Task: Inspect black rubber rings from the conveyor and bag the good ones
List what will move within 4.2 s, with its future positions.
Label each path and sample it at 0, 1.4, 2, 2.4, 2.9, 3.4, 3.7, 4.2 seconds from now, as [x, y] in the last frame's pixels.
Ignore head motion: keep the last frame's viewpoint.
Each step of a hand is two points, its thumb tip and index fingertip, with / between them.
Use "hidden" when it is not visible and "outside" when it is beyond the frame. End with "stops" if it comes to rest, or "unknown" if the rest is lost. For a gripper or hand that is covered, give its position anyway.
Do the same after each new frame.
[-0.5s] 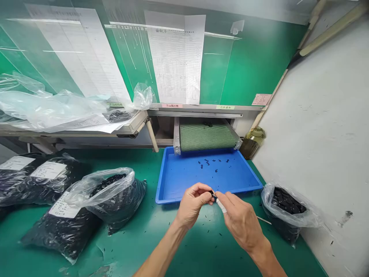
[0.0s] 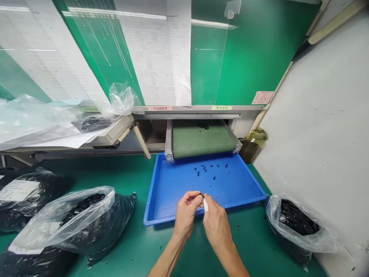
thin metal trimming tool: hidden hidden [239, 180] [236, 184] [231, 189] [228, 191] [219, 198] [220, 188]
black rubber ring: hidden [207, 137] [211, 167] [205, 175] [202, 180] [201, 178] [200, 177] [199, 175]
left hand: [203, 197]/[202, 196] [207, 136]/[208, 135] [211, 168]/[213, 165] [205, 174]/[211, 175] [201, 175]/[207, 180] [201, 177]/[205, 179] [200, 174]/[202, 176] [198, 172]/[198, 173]

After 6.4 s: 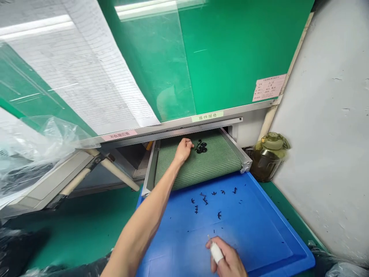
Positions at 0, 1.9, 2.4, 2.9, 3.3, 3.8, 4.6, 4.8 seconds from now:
thin metal trimming tool: hidden [228, 273] outside outside outside hidden hidden hidden
black rubber ring: [192, 145] [179, 198] hidden hidden hidden hidden hidden hidden
black rubber ring: hidden hidden [201, 145] [199, 152] [192, 273] outside outside outside
left hand: [194, 144]/[195, 143] [178, 181]/[183, 190] [202, 141]/[202, 142] [198, 151]/[199, 154] outside/[194, 273] outside outside outside

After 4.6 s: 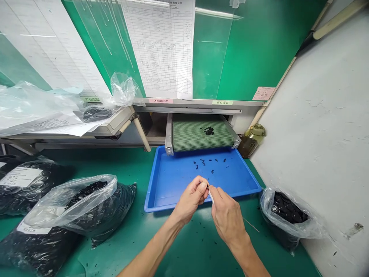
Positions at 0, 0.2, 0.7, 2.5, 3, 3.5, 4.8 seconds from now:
thin metal trimming tool: [234, 209] [224, 211] [230, 202] hidden [219, 228] stops
black rubber ring: hidden hidden hidden hidden hidden [219, 137] [223, 168]
left hand: [207, 182]/[207, 189] [206, 182]/[206, 189] [205, 181]/[205, 189] [67, 192]/[74, 194] unknown

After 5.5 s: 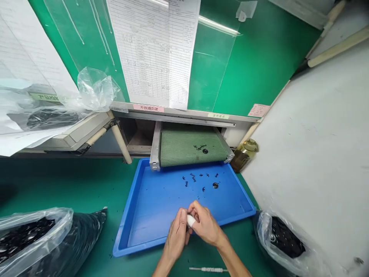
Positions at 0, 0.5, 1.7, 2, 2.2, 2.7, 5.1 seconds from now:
black rubber ring: [215, 185] [215, 185] [215, 185] [215, 184] [215, 183] [201, 235] hidden
bunch of black rubber rings: [188, 224] [191, 224] [187, 230] [174, 237] [177, 233] [192, 243] hidden
black rubber ring: [205, 151] [205, 151] [191, 228] hidden hidden hidden hidden
left hand: [188, 211]/[192, 220] [195, 216]/[194, 226] [196, 229]/[194, 220] [181, 223]/[182, 220] [183, 220]/[184, 217] [200, 230]/[199, 238] [172, 215]/[176, 214]
right hand: [190, 218]/[189, 217] [195, 217]/[189, 214] [195, 220]/[189, 220] [214, 187]/[211, 183] [211, 184]/[212, 181] [208, 242]/[199, 234] [215, 228]/[207, 224]

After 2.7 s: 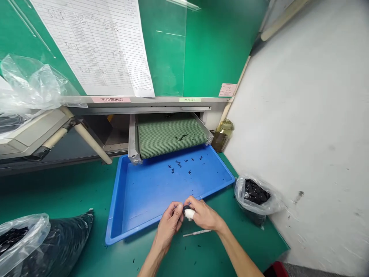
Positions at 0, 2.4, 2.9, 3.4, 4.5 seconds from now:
thin metal trimming tool: [199, 232] hidden hidden hidden [207, 237]
black rubber ring: hidden hidden hidden [171, 120] [171, 219]
left hand: [182, 204]/[183, 210] [155, 198]/[161, 198] [161, 194]/[168, 195] unknown
right hand: [191, 212]/[184, 208] [197, 200]/[190, 199] [178, 121]/[175, 119] [173, 125]/[172, 124] [203, 238]/[191, 239]

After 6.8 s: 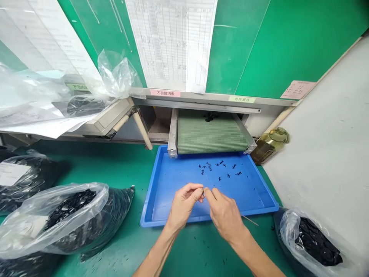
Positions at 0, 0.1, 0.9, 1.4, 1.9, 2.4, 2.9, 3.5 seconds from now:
thin metal trimming tool: [231, 209] [228, 201] [215, 122] [208, 155] [219, 173] [228, 182] [230, 187] [232, 188]
black rubber ring: [203, 192] [206, 180] hidden hidden hidden hidden hidden hidden
black rubber ring: hidden hidden hidden [192, 156] [192, 166] [199, 173] [197, 176] [197, 178]
left hand: [203, 191]/[204, 189] [206, 179]/[205, 175] unknown
right hand: [214, 198]/[204, 197] [214, 185]/[206, 184] [204, 117]/[205, 117] [196, 148]/[190, 147] [207, 170]/[199, 165] [215, 181]/[206, 183] [216, 183]/[207, 183] [217, 186]/[206, 185]

